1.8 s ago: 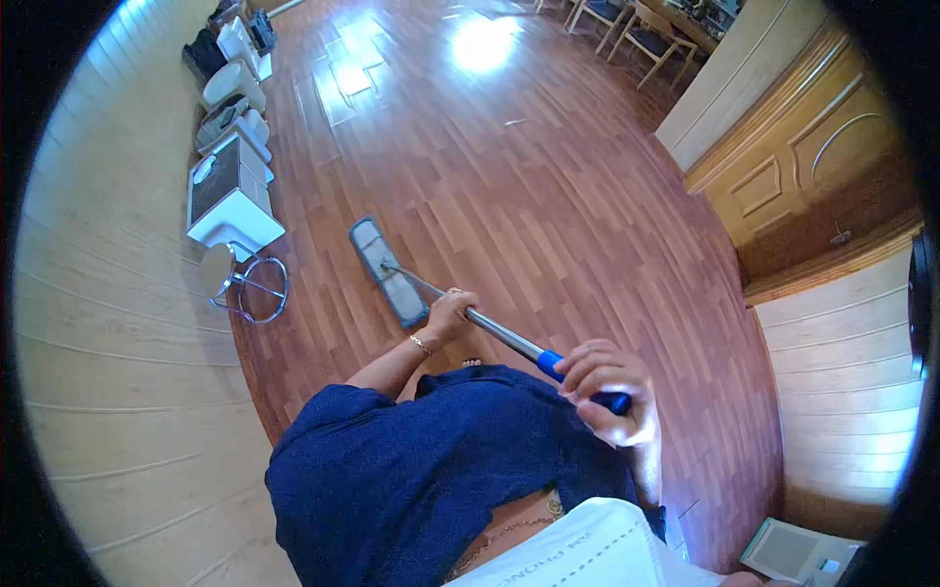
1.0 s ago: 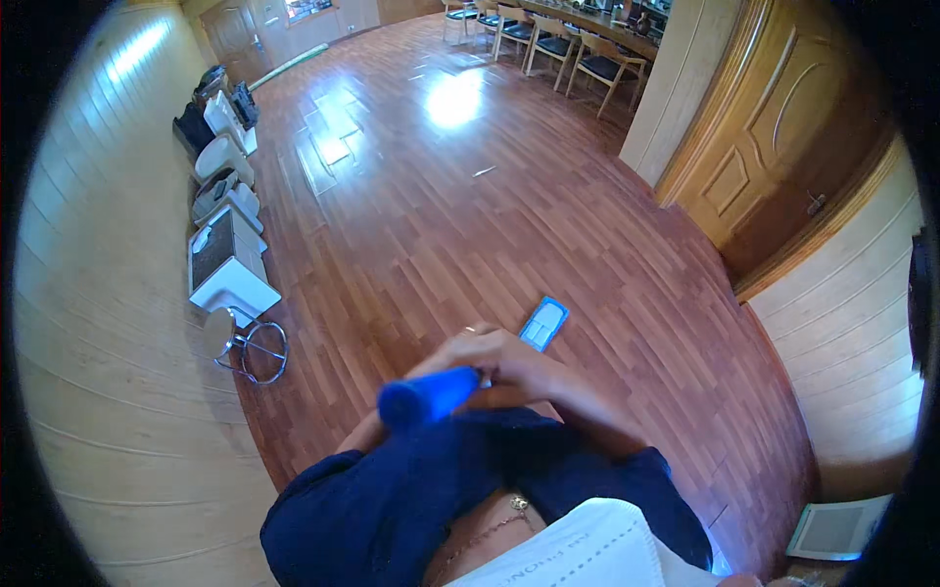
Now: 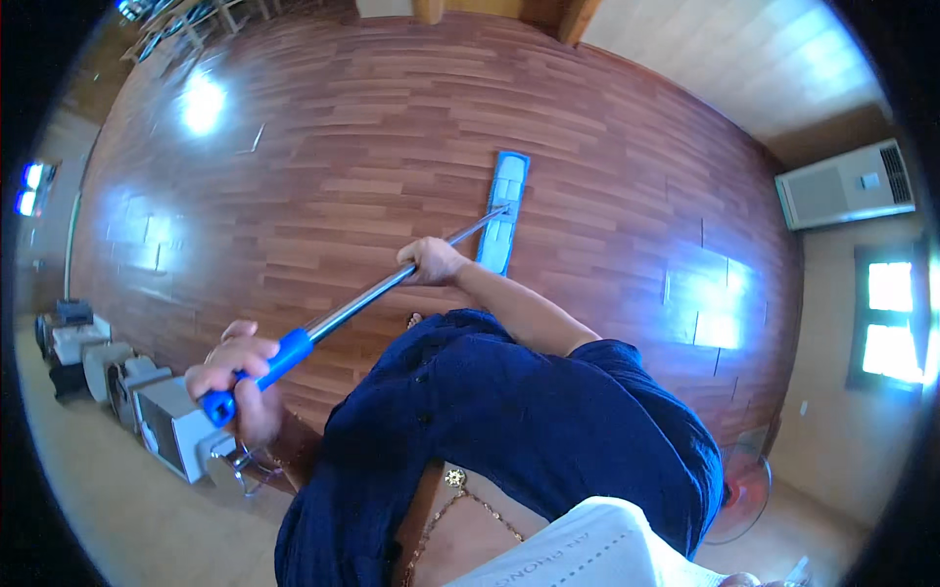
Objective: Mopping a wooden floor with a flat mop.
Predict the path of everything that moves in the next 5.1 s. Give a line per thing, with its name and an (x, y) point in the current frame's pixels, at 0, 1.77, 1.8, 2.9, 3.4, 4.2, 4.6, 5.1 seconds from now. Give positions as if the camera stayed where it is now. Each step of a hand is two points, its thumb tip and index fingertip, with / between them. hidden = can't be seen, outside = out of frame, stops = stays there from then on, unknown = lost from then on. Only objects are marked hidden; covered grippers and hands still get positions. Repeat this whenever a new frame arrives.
blue flat mop with metal handle: (504, 210) (604, 169) (591, 167) (557, 96) (621, 164) (623, 77) (553, 26) (448, 45)
left hand: (246, 383)/(224, 375) (593, 316)/(596, 294) (590, 324)/(591, 307) (492, 161)/(480, 139) (523, 153)/(521, 141) (584, 71)/(580, 59) (565, 60)/(553, 49) (545, 41)/(533, 32)
right hand: (401, 281)/(416, 271) (536, 226)/(553, 225) (526, 229)/(543, 226) (497, 160)/(507, 163) (575, 200)/(579, 200) (584, 122)/(592, 119) (526, 85)/(536, 85) (445, 138)/(438, 131)

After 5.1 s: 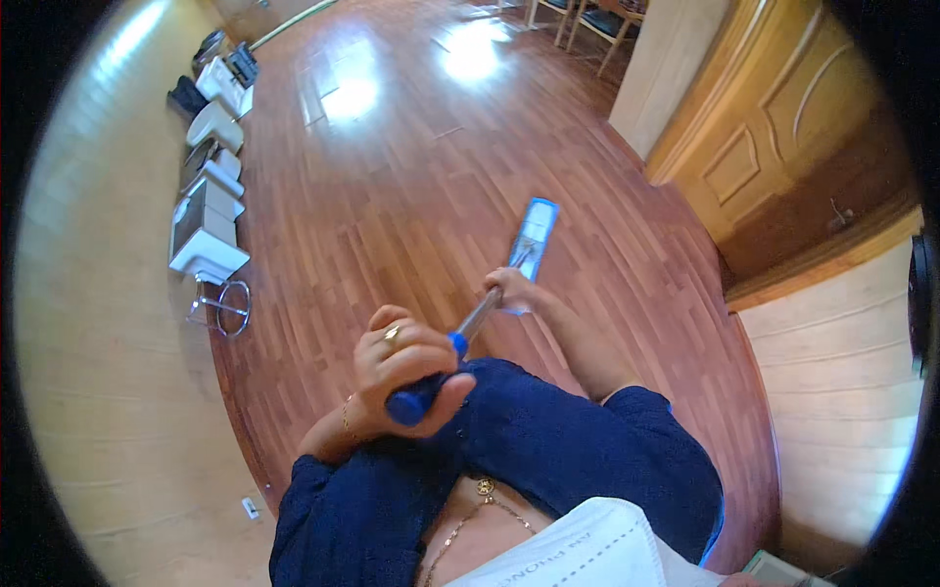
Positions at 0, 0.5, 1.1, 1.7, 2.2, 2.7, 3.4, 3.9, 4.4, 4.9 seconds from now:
blue flat mop with metal handle: (527, 251) (374, 318) (498, 223) (667, 255) (686, 365) (637, 396) (466, 253) (340, 296) (351, 306) (443, 327)
left hand: (472, 378)/(454, 367) (382, 547)/(333, 508) (406, 366)/(393, 359) (560, 332)/(560, 320) (578, 344)/(582, 329) (546, 370)/(550, 354) (410, 417)/(391, 410) (332, 439)/(306, 434) (215, 434)/(210, 421) (281, 361)/(278, 353)
right hand: (490, 306)/(492, 295) (379, 392)/(379, 380) (446, 294)/(453, 285) (585, 285)/(597, 282) (613, 343)/(622, 350) (583, 368)/(593, 373) (447, 308)/(461, 306) (372, 349)/(383, 337) (351, 360)/(361, 349) (433, 322)/(445, 326)

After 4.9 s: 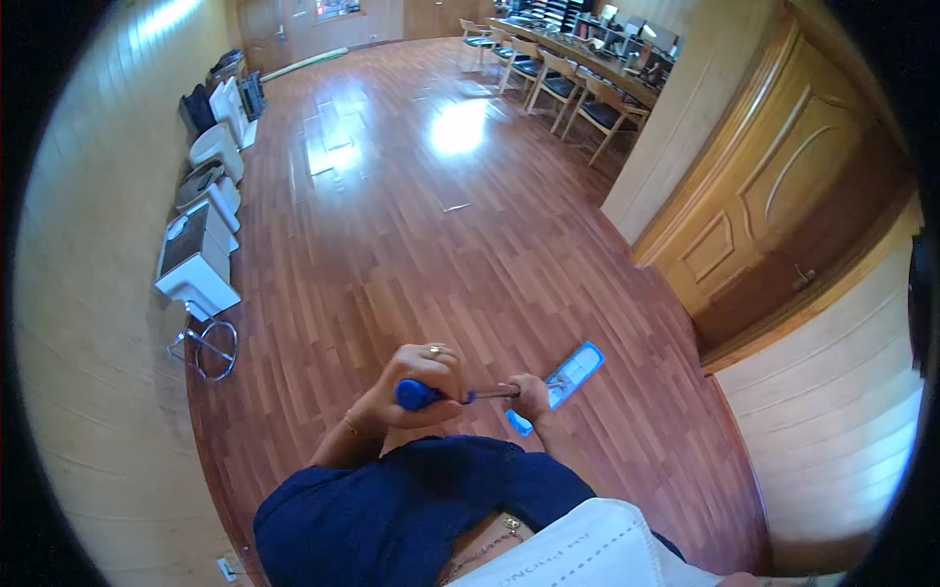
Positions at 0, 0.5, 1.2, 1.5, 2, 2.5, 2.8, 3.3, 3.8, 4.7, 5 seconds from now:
blue flat mop with metal handle: (557, 384) (601, 512) outside outside (406, 537) (301, 443) (259, 417) (304, 385) (359, 493) outside outside
left hand: (459, 413)/(451, 405) (532, 523)/(531, 516) outside outside (254, 586)/(245, 578) (210, 559)/(198, 553) (214, 548)/(200, 541) (238, 526)/(230, 520) (236, 579)/(228, 571) outside outside
right hand: (500, 387)/(509, 391) (563, 487)/(572, 482) (519, 574)/(523, 577) (490, 572)/(495, 573) (395, 500)/(407, 505) (313, 454)/(326, 451) (288, 434)/(296, 437) (320, 420)/(328, 417) (357, 487)/(356, 484) outside outside

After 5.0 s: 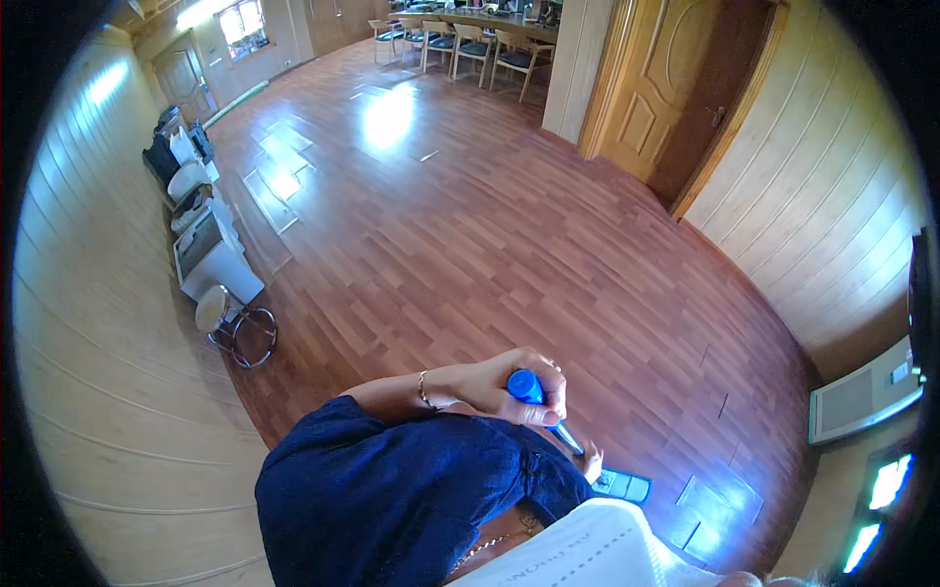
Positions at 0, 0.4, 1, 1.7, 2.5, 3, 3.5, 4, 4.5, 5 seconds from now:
blue flat mop with metal handle: (607, 483) (549, 438) (393, 359) (290, 386) (418, 319) (547, 374) (562, 470) (539, 444) (445, 342) (334, 340)
left hand: (551, 423)/(549, 419) (443, 415)/(435, 407) (288, 491)/(280, 475) (334, 519)/(311, 516) (253, 516)/(252, 478) (286, 416)/(311, 394) (377, 423)/(395, 413) (348, 428)/(367, 417) (299, 483)/(305, 445) (423, 430)/(424, 404)
right hand: (566, 448)/(574, 448) (507, 417)/(512, 411) (392, 390)/(387, 383) (339, 430)/(323, 434) (374, 408)/(366, 400) (451, 400)/(454, 393) (500, 453)/(500, 450) (485, 440)/(484, 437) (423, 395)/(419, 391) (488, 413)/(478, 388)

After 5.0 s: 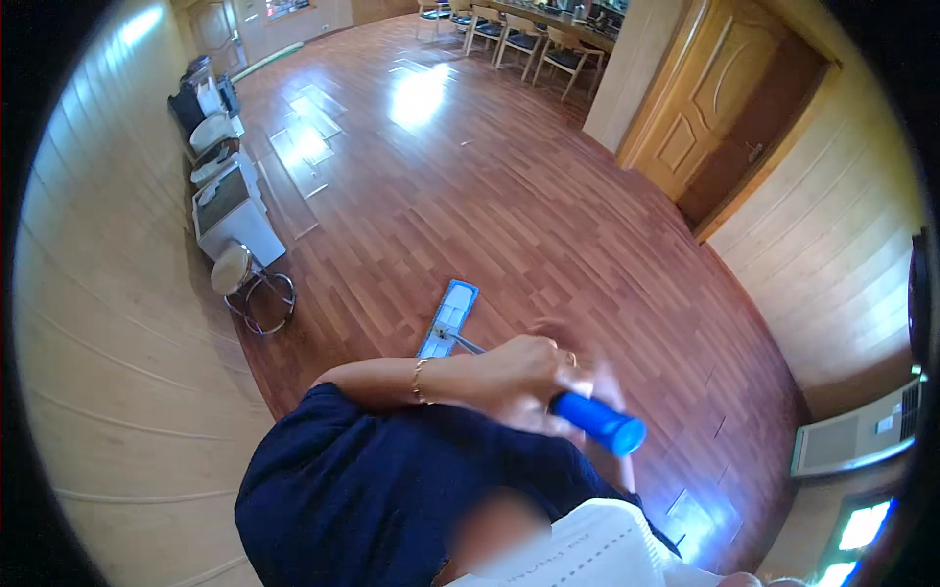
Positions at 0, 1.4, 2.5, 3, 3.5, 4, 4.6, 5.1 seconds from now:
blue flat mop with metal handle: (445, 332) (301, 405) (501, 334) (443, 292) (329, 300) (310, 307) (443, 239) (563, 235)
left hand: (559, 435)/(566, 409) (401, 390)/(390, 398) (577, 446)/(575, 434) (538, 380)/(532, 374) (445, 349)/(429, 352) (403, 351)/(390, 356) (512, 328)/(494, 323) (585, 349)/(582, 340)
right hand: (594, 416)/(584, 392) (515, 454)/(520, 435) (681, 586)/(666, 578) (594, 530)/(608, 496) (482, 459)/(485, 419) (472, 398)/(471, 387) (607, 365)/(608, 332) (638, 357)/(656, 346)

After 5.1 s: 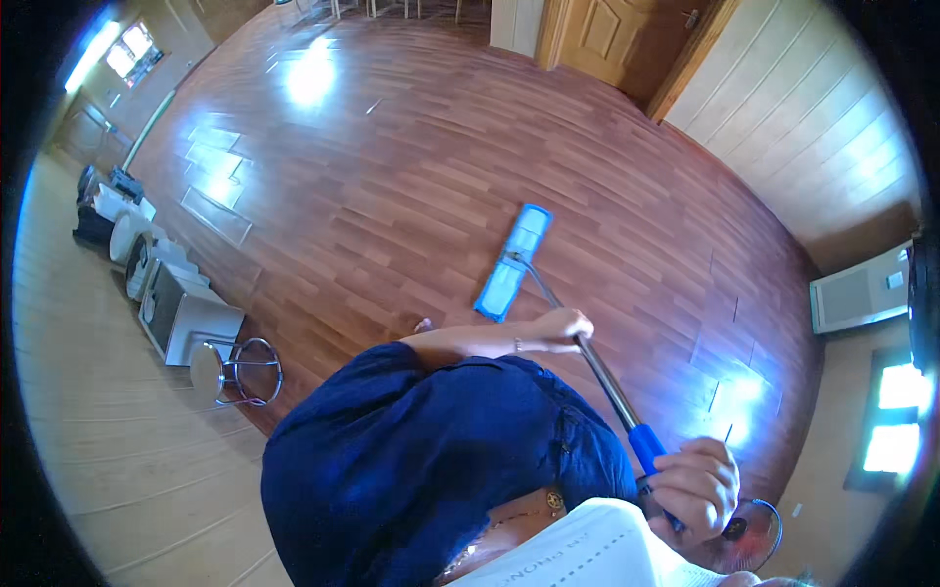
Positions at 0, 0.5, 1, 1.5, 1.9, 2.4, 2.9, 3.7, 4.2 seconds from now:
blue flat mop with metal handle: (514, 260) (506, 215) (391, 183) (296, 260) (274, 326) (320, 266) (463, 199) (393, 137) (295, 167)
left hand: (581, 351)/(574, 342) (582, 323)/(579, 320) (485, 243)/(483, 243) (410, 275)/(398, 281) (385, 312)/(377, 321) (449, 286)/(435, 292) (560, 311)/(557, 306) (484, 211)/(483, 211) (382, 207)/(383, 204)
right hand: (638, 524)/(661, 493) (641, 455)/(657, 442) (539, 315)/(543, 304) (484, 324)/(466, 306) (477, 331)/(458, 320) (564, 331)/(548, 313) (626, 433)/(645, 413) (505, 245)/(510, 240) (384, 227)/(388, 209)

